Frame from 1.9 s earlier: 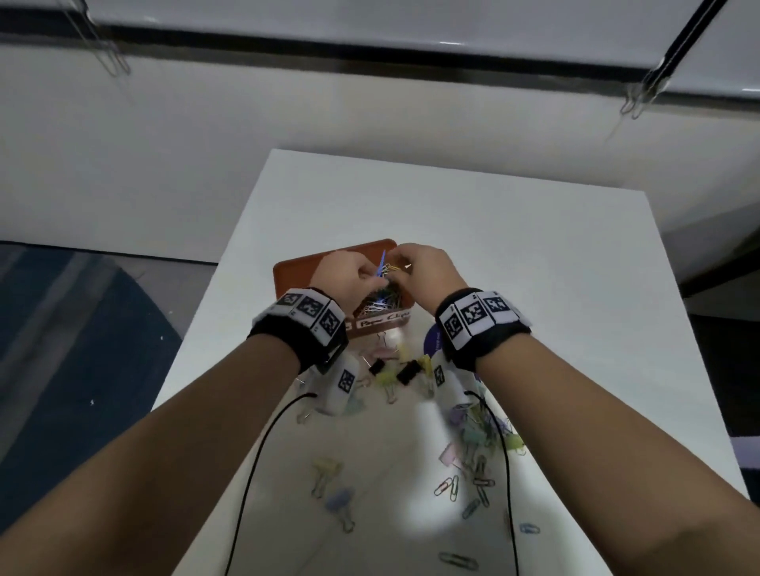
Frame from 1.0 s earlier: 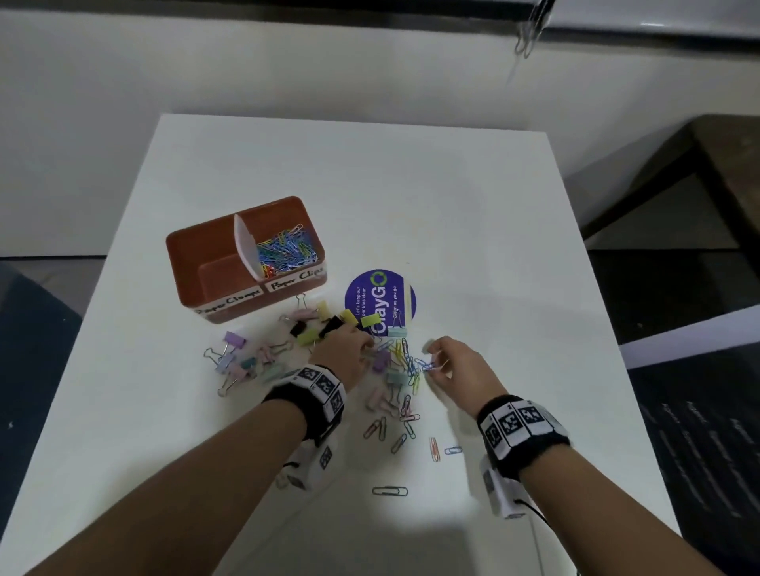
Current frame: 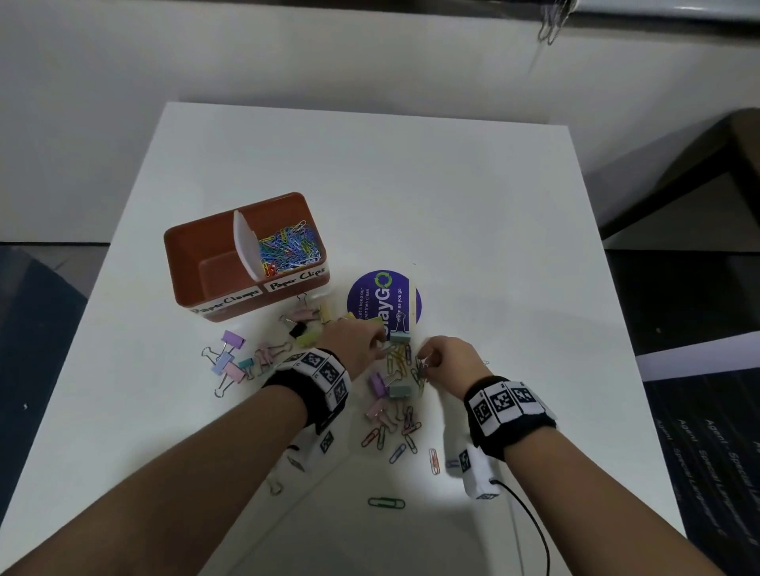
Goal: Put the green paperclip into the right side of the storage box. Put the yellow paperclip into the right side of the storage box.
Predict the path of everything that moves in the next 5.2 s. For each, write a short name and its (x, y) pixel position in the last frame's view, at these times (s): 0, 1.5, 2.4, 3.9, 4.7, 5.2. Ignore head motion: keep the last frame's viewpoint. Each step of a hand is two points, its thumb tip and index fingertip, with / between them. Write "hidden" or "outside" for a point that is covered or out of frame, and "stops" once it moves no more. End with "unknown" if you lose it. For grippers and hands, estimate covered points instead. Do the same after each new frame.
yellow paperclips: hidden hidden (406, 364) (409, 357) (418, 371) (413, 378)
bunch of colored paperclips: (422, 363) (381, 285) hidden hidden hidden hidden
left hand: (387, 347)/(381, 338) (303, 254)/(303, 260) (358, 345)/(348, 332) (386, 346)/(385, 348) (403, 349)/(404, 345) (363, 323)/(356, 320)
right hand: (424, 371)/(420, 362) (385, 294)/(385, 292) (414, 359)/(421, 346) (412, 359)/(418, 357) (424, 377)/(419, 372) (425, 380)/(418, 381)

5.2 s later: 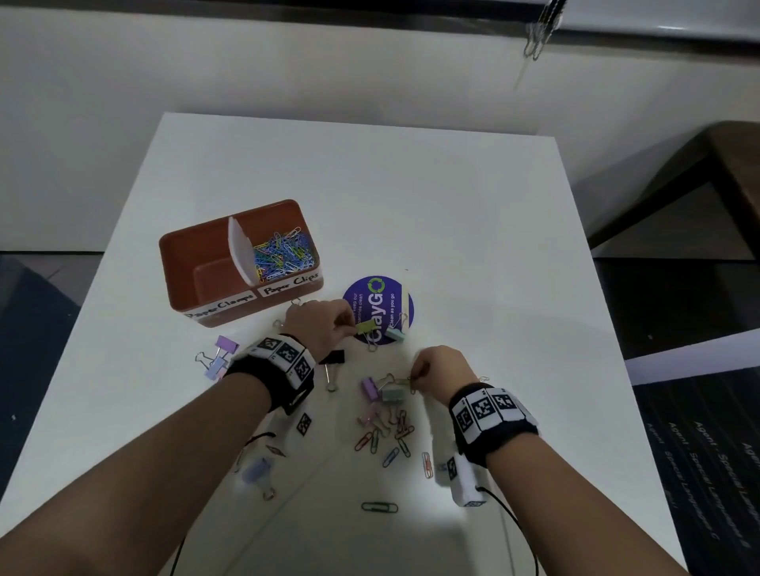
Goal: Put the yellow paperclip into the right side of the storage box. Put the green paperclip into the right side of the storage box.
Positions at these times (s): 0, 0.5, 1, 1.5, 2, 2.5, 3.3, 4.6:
yellow paperclips: (405, 381) (400, 381) (397, 384) (393, 384) (393, 385) (315, 259) hidden hidden
left hand: (356, 327)/(349, 324) (357, 367)/(350, 363) (341, 376)/(337, 373) (331, 373)/(328, 371) (322, 383)/(320, 379) (250, 253)/(252, 256) (295, 338)/(292, 325) (377, 451)/(380, 434)
right hand: (417, 384)/(410, 385) (411, 385)/(412, 385) (408, 393)/(411, 389) (411, 386)/(403, 390) (410, 392)/(400, 396) (323, 261)/(323, 265) (355, 337)/(353, 333) (407, 435)/(410, 429)

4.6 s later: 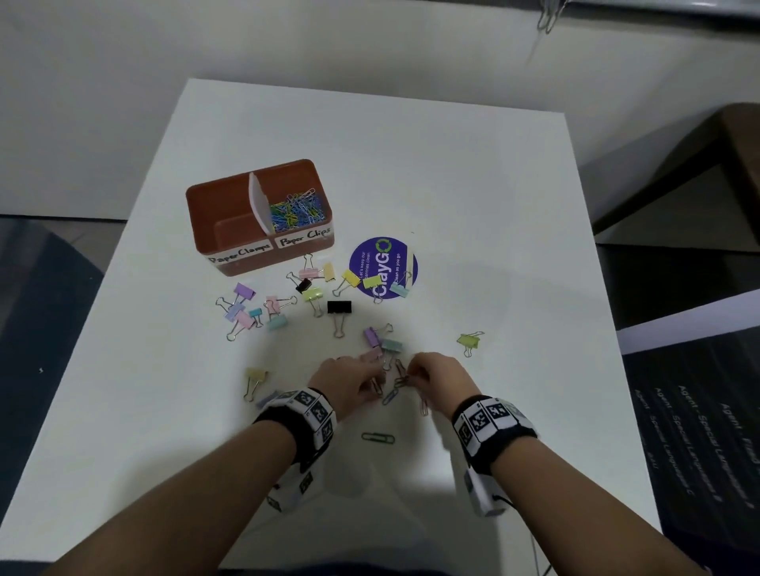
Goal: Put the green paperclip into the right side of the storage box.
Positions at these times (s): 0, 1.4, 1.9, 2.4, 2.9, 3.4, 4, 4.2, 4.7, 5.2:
small green paperclip: hidden hidden hidden (401, 386) (401, 386) (401, 386) (401, 386) (400, 387) (409, 376) (417, 372)
left hand: (378, 389)/(382, 376) (397, 390)/(393, 376) (391, 387)/(384, 380) (390, 391)/(386, 381) (387, 433)/(382, 418) (382, 427)/(378, 416) (394, 378)/(393, 366) (390, 378)/(388, 374) (393, 375)/(389, 371) (410, 367)/(408, 361)
right hand: (407, 377)/(409, 374) (423, 385)/(422, 365) (405, 383)/(409, 379) (421, 374)/(419, 382) (442, 417)/(438, 410) (444, 405)/(442, 414) (415, 413)/(421, 397) (417, 409)/(423, 407) (426, 410)/(423, 409) (438, 402)/(433, 401)

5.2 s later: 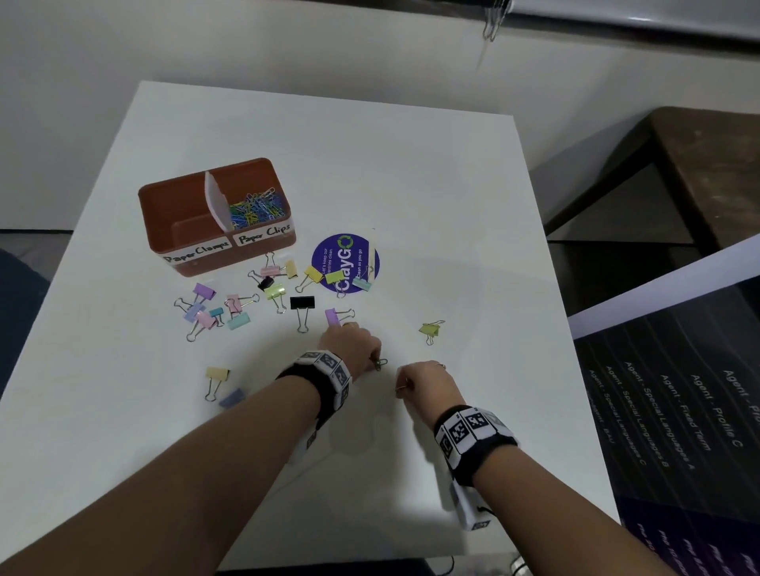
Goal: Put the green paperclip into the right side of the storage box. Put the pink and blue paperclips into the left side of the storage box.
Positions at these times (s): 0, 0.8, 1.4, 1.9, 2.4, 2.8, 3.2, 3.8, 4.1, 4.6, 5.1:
small green paperclip: (381, 362) (371, 371) (283, 265) hidden hidden hidden hidden hidden hidden hidden hidden
orange paperclip: hidden (404, 382) (363, 298) hidden hidden hidden hidden hidden hidden hidden hidden
pale yellow binder clip: (217, 376) (217, 376) (217, 376) (217, 376) (217, 376) (208, 369) (198, 361) hidden hidden hidden (173, 231)
blue binder clip: (233, 398) (233, 398) (233, 398) (233, 398) (233, 398) (244, 388) (254, 379) hidden hidden hidden (198, 226)
pink binder clip: (204, 319) (204, 319) (204, 319) (204, 319) (204, 319) (204, 319) (204, 319) (207, 317) (216, 320) (191, 265) (173, 219)
mint binder clip: (237, 321) (237, 321) (237, 321) (237, 321) (237, 321) (237, 321) (237, 321) (232, 293) (229, 279) (223, 254) (188, 209)
left hand: (374, 357)/(372, 352) (337, 387)/(347, 379) (288, 267)/(286, 271) (248, 188)/(242, 186) (212, 305)/(209, 296) (215, 397)/(219, 368) (206, 368)/(187, 359) (201, 334)/(184, 323) (200, 332)/(199, 324) (179, 269)/(166, 269) (165, 225)/(162, 224)
right hand: (402, 389)/(397, 389) (400, 385)/(398, 385) (353, 310)/(353, 307) (264, 186)/(267, 168) (263, 341)/(268, 329) (229, 415)/(225, 389) (238, 386)/(238, 374) (224, 326)/(241, 311) (234, 332)/(244, 323) (202, 256)/(212, 247) (184, 213)/(184, 206)

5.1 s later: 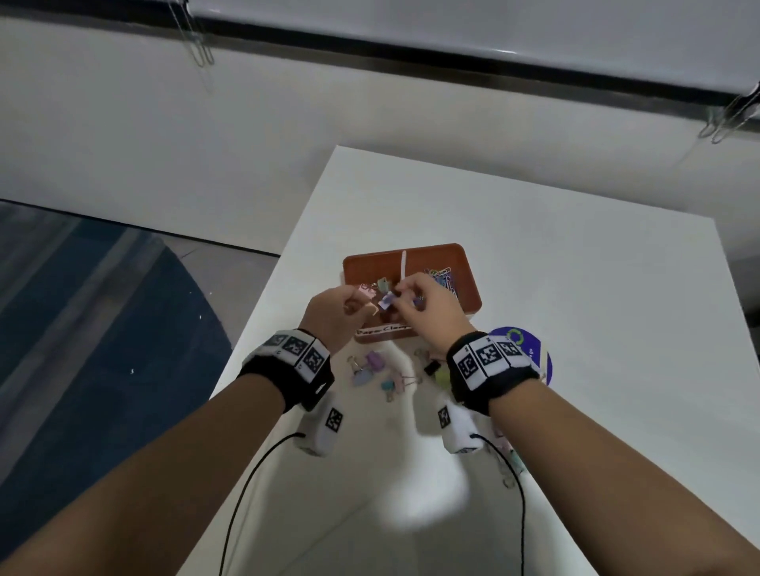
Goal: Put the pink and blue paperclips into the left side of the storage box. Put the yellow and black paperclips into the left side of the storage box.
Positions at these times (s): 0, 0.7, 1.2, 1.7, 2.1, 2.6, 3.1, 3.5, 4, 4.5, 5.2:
purple and blue binder clips: (372, 363) (375, 370) (375, 372) (368, 373) (365, 380) (371, 287) (374, 303) stops
small teal binder clip: (387, 386) (387, 385) (402, 392) (405, 392) (407, 384) (383, 284) hidden hidden hidden hidden hidden
large black binder clip: (469, 399) (469, 399) (469, 399) (469, 399) (469, 399) (469, 399) (469, 399) (468, 397) (468, 400) (482, 366) (473, 373)
lime yellow binder clip: (443, 378) (443, 378) (443, 378) (443, 378) (443, 378) (443, 378) (443, 378) (445, 375) (433, 382) (415, 372) (423, 382)
yellow binder clip: (481, 367) (481, 367) (481, 367) (481, 367) (481, 367) (481, 367) (481, 367) (481, 367) (481, 367) (475, 369) (466, 372)
left hand: (374, 307)/(368, 303) (365, 391)/(355, 379) (378, 390)/(369, 351) (377, 392)/(369, 370) (378, 397)/(367, 378) (382, 290)/(378, 275) (423, 359)/(422, 353) (457, 386)/(449, 358) (442, 386)/(433, 381) (426, 377)/(416, 375) (432, 387)/(418, 375)
right hand: (395, 300)/(395, 293) (385, 398)/(388, 379) (400, 405)/(402, 387) (402, 399)/(403, 387) (403, 397)/(410, 393) (399, 277)/(396, 264) (465, 391)/(470, 379) (458, 407)/(464, 388) (462, 402)/(462, 387) (472, 378)/(481, 366) (467, 384)/(475, 373)

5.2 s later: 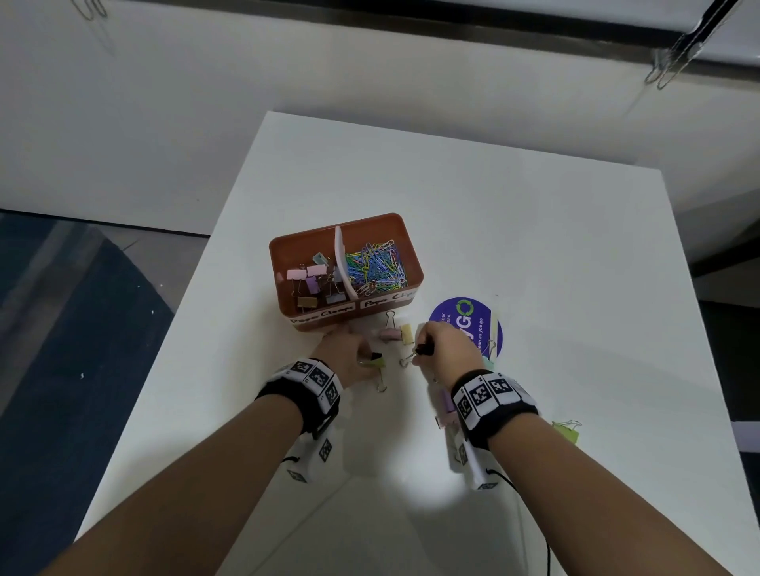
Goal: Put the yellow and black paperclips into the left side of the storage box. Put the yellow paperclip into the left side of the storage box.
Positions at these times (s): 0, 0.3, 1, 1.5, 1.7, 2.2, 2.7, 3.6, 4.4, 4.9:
large black binder clip: (425, 348) (426, 353) (372, 319) (330, 293) stops
lime yellow binder clip: (375, 362) (379, 368) (312, 282) (305, 270) stops
yellow binder clip: (413, 349) (408, 351) (303, 271) hidden hidden hidden hidden hidden hidden hidden
yellow-green binder clip: (449, 352) (449, 352) (449, 352) (449, 352) (453, 354) (451, 354) (468, 352) (480, 358) (486, 370) (429, 336)
pink and yellow binder clips: (399, 334) (399, 334) (399, 334) (399, 334) (399, 334) (407, 338) (408, 365) (399, 364) hidden hidden
left hand: (379, 368)/(366, 356) (380, 376)/(370, 361) (310, 291)/(298, 266) (329, 326)/(328, 311) (377, 357)/(372, 339) (405, 356)/(410, 326) (411, 354)/(405, 346) (396, 354)/(388, 344) (411, 369)/(403, 356) (368, 365)/(354, 362)
right hand: (416, 361)/(422, 350) (408, 363)/(421, 349) (309, 245)/(319, 239) (450, 343)/(452, 353) (455, 373)/(462, 355) (446, 362)/(448, 347) (458, 355)/(463, 348) (467, 372)/(476, 357) (466, 378)/(478, 369) (411, 339)/(427, 332)

